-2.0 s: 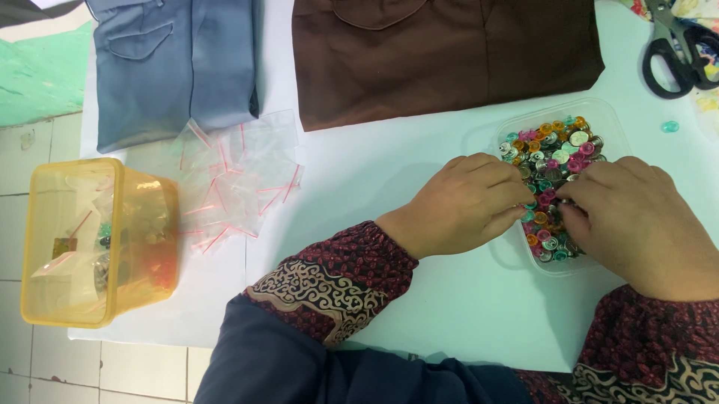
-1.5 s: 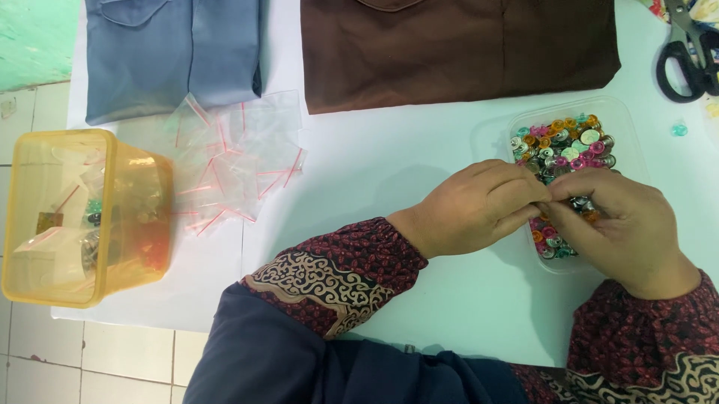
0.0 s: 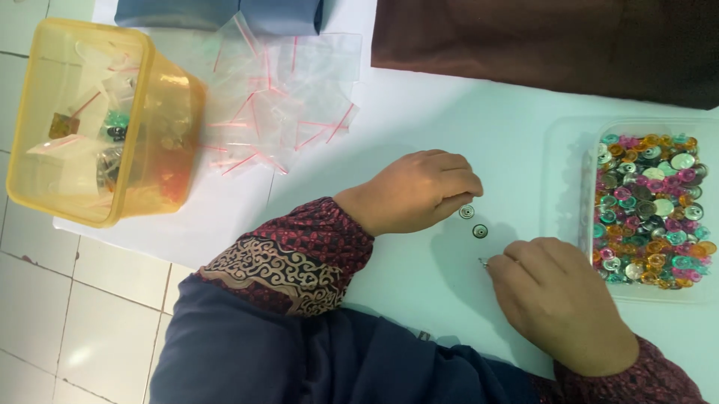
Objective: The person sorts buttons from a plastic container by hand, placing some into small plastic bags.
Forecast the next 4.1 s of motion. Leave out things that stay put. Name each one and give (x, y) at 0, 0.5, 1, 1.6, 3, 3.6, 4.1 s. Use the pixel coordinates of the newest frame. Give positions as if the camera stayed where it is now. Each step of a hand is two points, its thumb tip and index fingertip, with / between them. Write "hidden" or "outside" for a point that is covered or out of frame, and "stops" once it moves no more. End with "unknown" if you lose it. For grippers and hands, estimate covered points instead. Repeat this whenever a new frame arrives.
silver metal button: (484, 263) (467, 238) (465, 238) (446, 228) stops
left hand: (471, 194)/(474, 196) (456, 233)/(452, 237) (452, 215)/(460, 220) (451, 225)/(457, 220) (508, 246)/(516, 243) (608, 248)/(618, 247) (587, 241)/(572, 243)
right hand: (495, 264)/(499, 263) (479, 243)/(486, 243) (485, 249)/(474, 236) (496, 248)/(485, 235) (613, 261)/(617, 260) (635, 259)/(625, 248) (600, 274)/(613, 267)

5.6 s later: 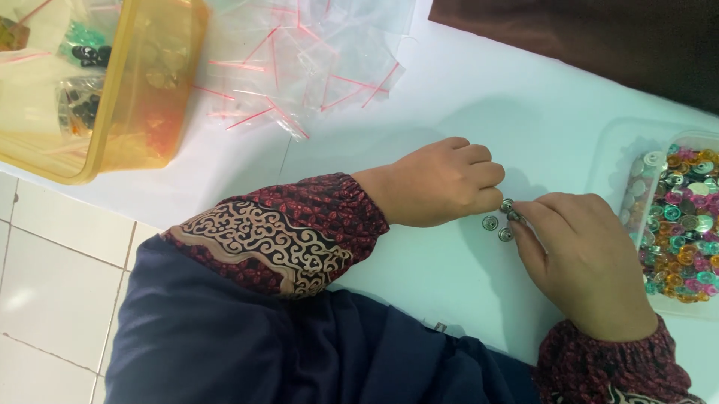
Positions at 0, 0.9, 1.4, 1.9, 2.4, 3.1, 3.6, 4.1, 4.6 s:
silver metal button: (512, 213) (525, 230) stops
silver metal button: hidden hidden hidden hidden (623, 249) (565, 183) (513, 168) (514, 179) (510, 191)
left hand: (478, 179)/(473, 196) (476, 182)/(481, 190) (481, 187)/(487, 194) (586, 246)/(596, 244) (619, 262)/(628, 250) (567, 192)/(573, 186) (514, 177)/(523, 169) (509, 189)/(513, 180) (497, 183)/(495, 183)
right hand: (513, 226)/(519, 205) (654, 251)/(670, 216) (636, 256)/(644, 224) (655, 241)/(655, 234) (640, 251)/(643, 236) (654, 182)/(653, 157) (665, 177)/(669, 162) (635, 213)/(647, 196) (516, 205)/(516, 185)

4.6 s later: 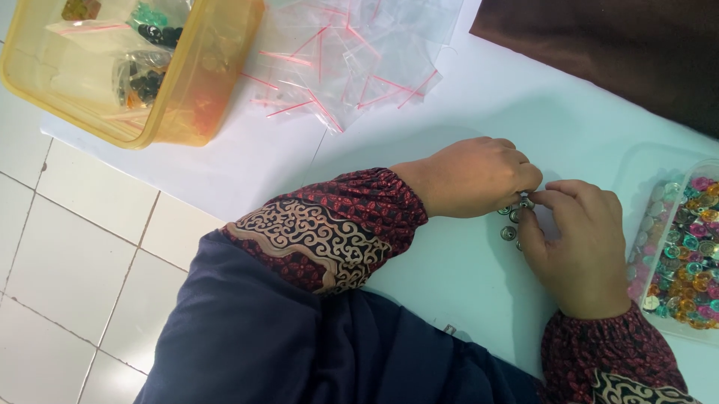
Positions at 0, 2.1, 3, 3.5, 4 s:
left hand: (513, 191)/(510, 190) (520, 179)/(527, 184) (680, 186)/(680, 208) (687, 202)/(686, 217) (598, 197)/(578, 202)
right hand: (529, 213)/(530, 194) outside outside (715, 218)/outside (656, 222)/(666, 207)

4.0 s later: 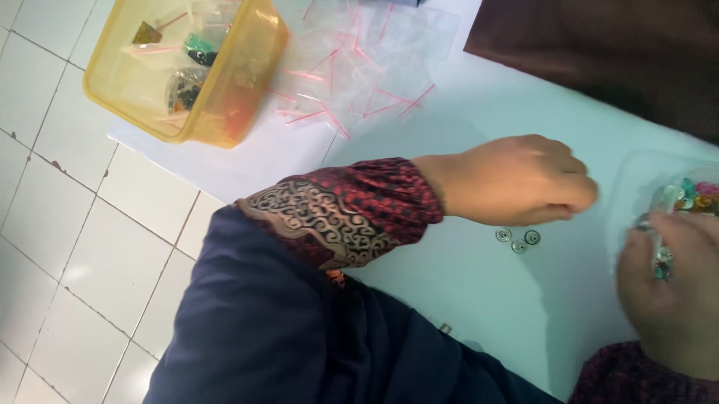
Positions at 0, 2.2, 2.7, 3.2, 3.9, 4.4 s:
small clear zip bag with red seal: hidden (431, 103) (481, 133) (546, 173) (545, 190) (540, 189)
left hand: (577, 200)/(558, 204) (422, 109)/(423, 106) (499, 129)/(497, 122) (541, 175)/(527, 169) (543, 195)/(529, 184) (534, 215)/(548, 185)

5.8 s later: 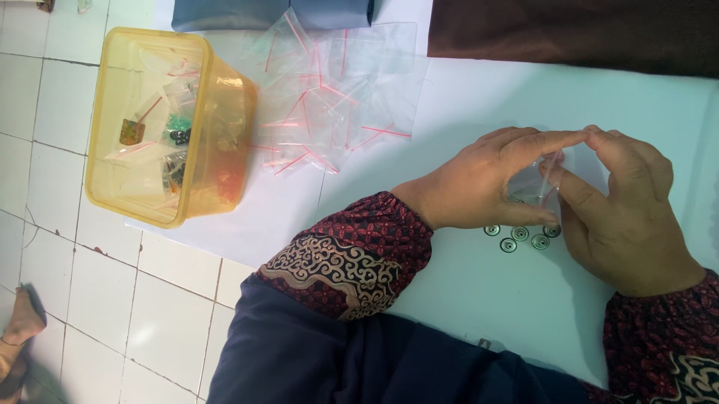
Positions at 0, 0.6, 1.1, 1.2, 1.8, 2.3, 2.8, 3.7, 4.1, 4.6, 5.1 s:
small clear zip bag with red seal: (536, 184) (518, 152) (526, 167) (527, 168) (540, 202) (533, 178) (516, 145) (532, 174) (530, 162) (534, 171) (541, 184)
silver metal button: (508, 245) (508, 245) (508, 245) (508, 245) (508, 245) (508, 245) (508, 245) (508, 245) (497, 241) (565, 219) hidden
silver metal button: (540, 241) (540, 241) (541, 240) (541, 240) (568, 219) hidden hidden hidden hidden hidden hidden
left hand: (552, 220)/(583, 139) (548, 180)/(549, 130) (548, 200)/(561, 149) (547, 202)/(562, 151) (551, 240)/(580, 186) (552, 213)/(565, 152) (548, 184)/(543, 110) (552, 208)/(564, 146) (554, 194)/(559, 132) (554, 206)/(567, 145) (560, 217)/(574, 157)
right hand: (570, 186)/(548, 168) (559, 242)/(554, 227) (543, 247)/(544, 238) (546, 247)/(547, 238) (576, 228)/(580, 216) (574, 239)/(583, 223) (520, 237)/(514, 230) (584, 232)/(597, 217) (513, 258)/(488, 249) (569, 231)/(556, 231) (591, 231)/(587, 227)

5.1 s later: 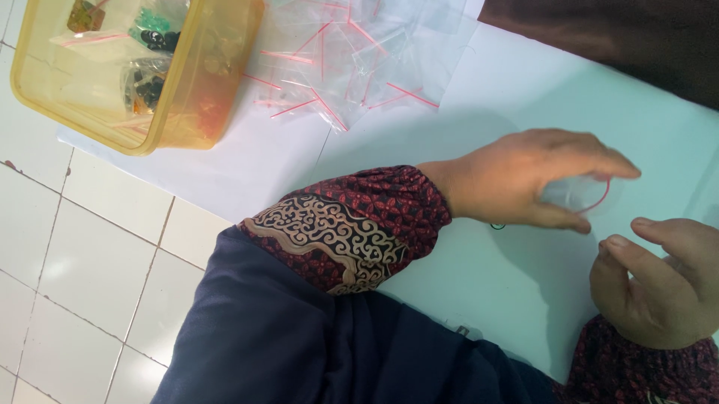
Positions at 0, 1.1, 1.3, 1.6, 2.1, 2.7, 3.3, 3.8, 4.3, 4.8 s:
small clear zip bag with red seal: (580, 193) (570, 194) (566, 213) (560, 116) (564, 137) (562, 174) (543, 82) (557, 122) (563, 202) (563, 199)
silver metal button: (532, 218) (532, 218) (532, 218) (532, 218) (527, 213) (598, 227) hidden hidden hidden hidden
silver metal button: (544, 218) (544, 218) (544, 218) (544, 218) (544, 218) (544, 218) (544, 218) (579, 226) (624, 236) hidden
silver metal button: (497, 226) (612, 242) (588, 222) hidden hidden hidden hidden hidden hidden hidden
left hand: (585, 228)/(630, 173) (576, 231)/(620, 174) (569, 247)/(620, 200) (587, 156)/(605, 84) (584, 175)/(610, 107) (571, 210)/(611, 155) (574, 125)/(579, 50) (581, 162)/(598, 89) (568, 240)/(610, 185) (571, 235)/(610, 179)
right hand: (611, 247)/(610, 243) (604, 246)/(601, 252) (605, 229)/(597, 236) (594, 209)/(596, 213) (525, 224)/(521, 208) (586, 228)/(592, 231) (553, 221)/(558, 213) (533, 231)/(523, 220) (610, 237)/(613, 245) (595, 237)/(611, 234)

